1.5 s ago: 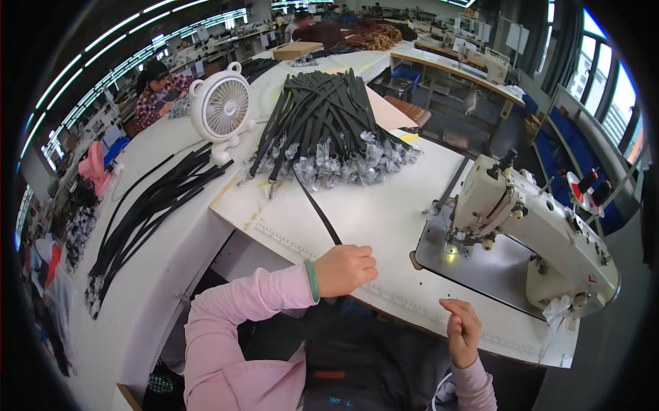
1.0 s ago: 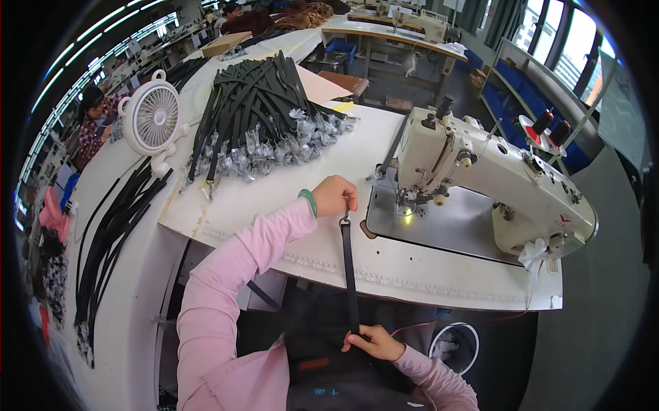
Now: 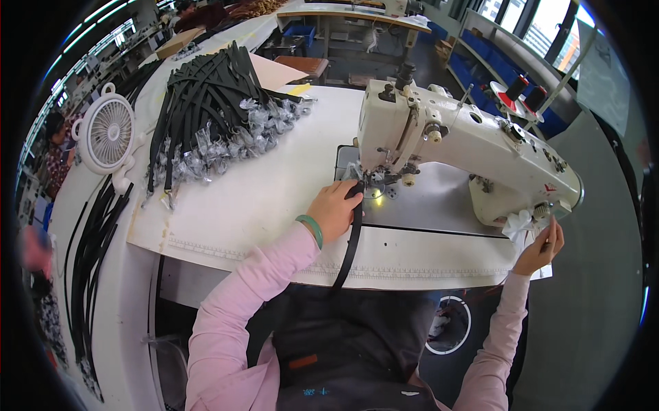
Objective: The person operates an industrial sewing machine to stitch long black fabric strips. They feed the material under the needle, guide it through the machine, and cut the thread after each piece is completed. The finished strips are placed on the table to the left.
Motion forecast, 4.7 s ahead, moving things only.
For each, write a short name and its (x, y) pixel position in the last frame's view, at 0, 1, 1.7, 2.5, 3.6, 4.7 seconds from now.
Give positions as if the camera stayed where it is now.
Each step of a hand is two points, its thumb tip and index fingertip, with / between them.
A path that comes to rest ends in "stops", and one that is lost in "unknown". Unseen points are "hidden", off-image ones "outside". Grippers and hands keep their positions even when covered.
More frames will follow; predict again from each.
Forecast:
black strap with metal clasp: (348, 261) (359, 259) (360, 265) (363, 267) (355, 268) (357, 264)
left hand: (359, 212)/(359, 198) (359, 207)/(368, 193) (359, 208)/(365, 191) (362, 206)/(370, 190) (354, 209)/(360, 196) (355, 204)/(361, 192)
right hand: (549, 229)/(554, 217) (582, 177)/(582, 183) (582, 192)/(578, 197) (571, 216)/(568, 215) (580, 200)/(577, 198) (580, 192)/(574, 195)

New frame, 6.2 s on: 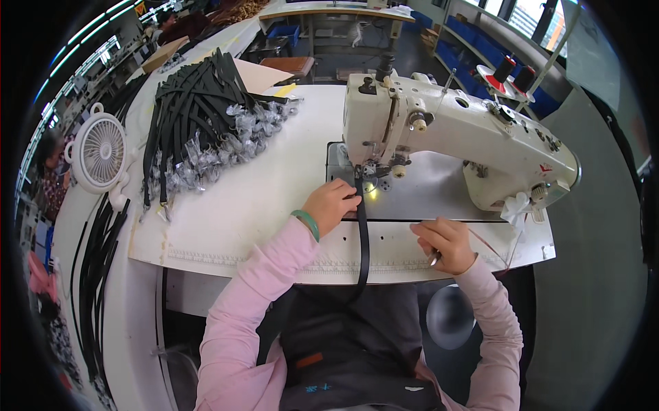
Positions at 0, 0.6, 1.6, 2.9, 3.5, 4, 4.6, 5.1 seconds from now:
black strap with metal clasp: (364, 259) (363, 245) (365, 232) (365, 221) (366, 211) (364, 233) (361, 219) (361, 214)
black strap with metal clasp: hidden hidden (303, 120) (295, 128) (93, 206) hidden hidden hidden
metal thread snips: (435, 258) (381, 262) (392, 216) (379, 250) (377, 249) (376, 249) (373, 254) (373, 254)
left hand: (350, 210)/(356, 200) (343, 204)/(354, 196) (316, 163)/(314, 151) (303, 181)/(297, 155) (62, 344)/(59, 319) (155, 223)/(158, 205) (351, 209)/(354, 200) (356, 217)/(359, 197)
right hand: (432, 237)/(426, 226) (369, 258)/(361, 247) (386, 218)/(392, 206) (371, 241)/(364, 233) (371, 238)/(365, 232) (370, 242)/(363, 234) (371, 248)/(363, 241) (371, 247)/(363, 240)

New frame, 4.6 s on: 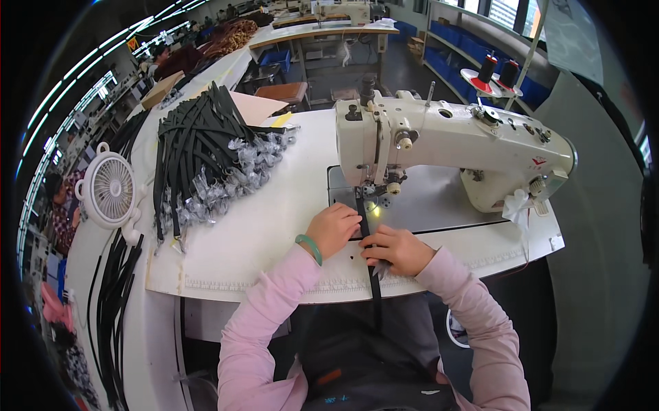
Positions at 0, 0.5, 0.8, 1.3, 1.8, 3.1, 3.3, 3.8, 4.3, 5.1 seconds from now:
black strap with metal clasp: (367, 236) (367, 232) (366, 224) (363, 219) (365, 216) (362, 204) (361, 200) (358, 191) (343, 162) (299, 163)
metal thread snips: (381, 268) (382, 268) (383, 267) (383, 267) (383, 268) (390, 270) (407, 268) (412, 262) (567, 178) hidden
left hand: (356, 228)/(359, 218) (362, 234)/(362, 215) (362, 233)/(362, 215) (362, 235)/(362, 215) (362, 236)/(362, 215) (361, 230)/(361, 216) (358, 227)/(360, 218) (354, 217)/(355, 210) (350, 189)/(359, 181) (351, 204)/(343, 204)
right hand: (379, 263)/(371, 257) (378, 262)/(370, 256) (379, 261)/(368, 254) (375, 260)/(369, 253) (378, 261)/(371, 255) (382, 263)/(380, 254) (398, 260)/(397, 252) (405, 254)/(405, 249) (565, 160)/(565, 150) (578, 166)/(575, 167)

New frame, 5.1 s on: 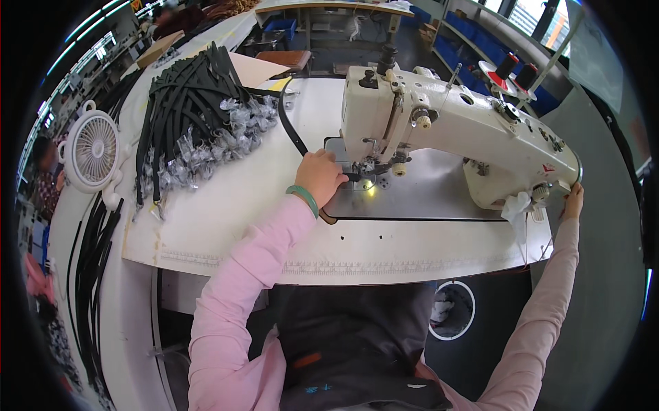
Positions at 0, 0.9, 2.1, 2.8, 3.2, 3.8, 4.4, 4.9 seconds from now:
black strap with metal clasp: (291, 132) (275, 145) hidden (273, 150) (271, 231) (250, 244) (368, 296) (374, 308)
metal thread snips: hidden hidden hidden hidden (409, 272) (379, 276) (373, 258) (373, 258)
right hand: (576, 180)/(573, 180) (574, 184)/(569, 180) (582, 163)/(581, 160) (570, 187)/(565, 186) (396, 263)/(393, 252) (371, 267)/(363, 255) (374, 253)/(363, 248) (373, 253)/(363, 246)

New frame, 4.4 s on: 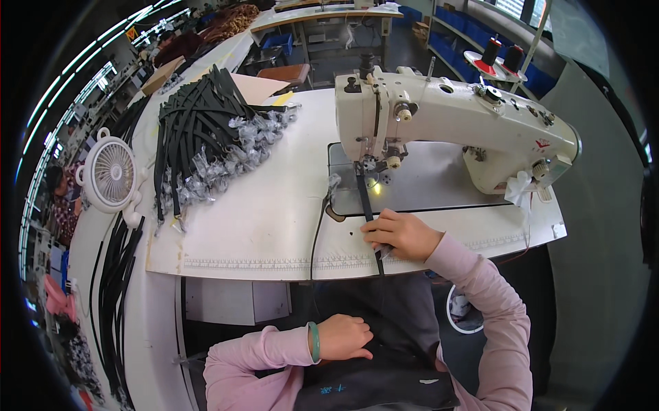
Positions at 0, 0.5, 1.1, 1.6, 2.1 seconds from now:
black strap with metal clasp: (382, 288) (389, 299) (374, 267) (374, 251) (370, 226)
left hand: (370, 357)/(359, 340) (384, 357)/(376, 346) (354, 224)/(358, 212) (362, 216)/(361, 194) (361, 216)/(361, 195)

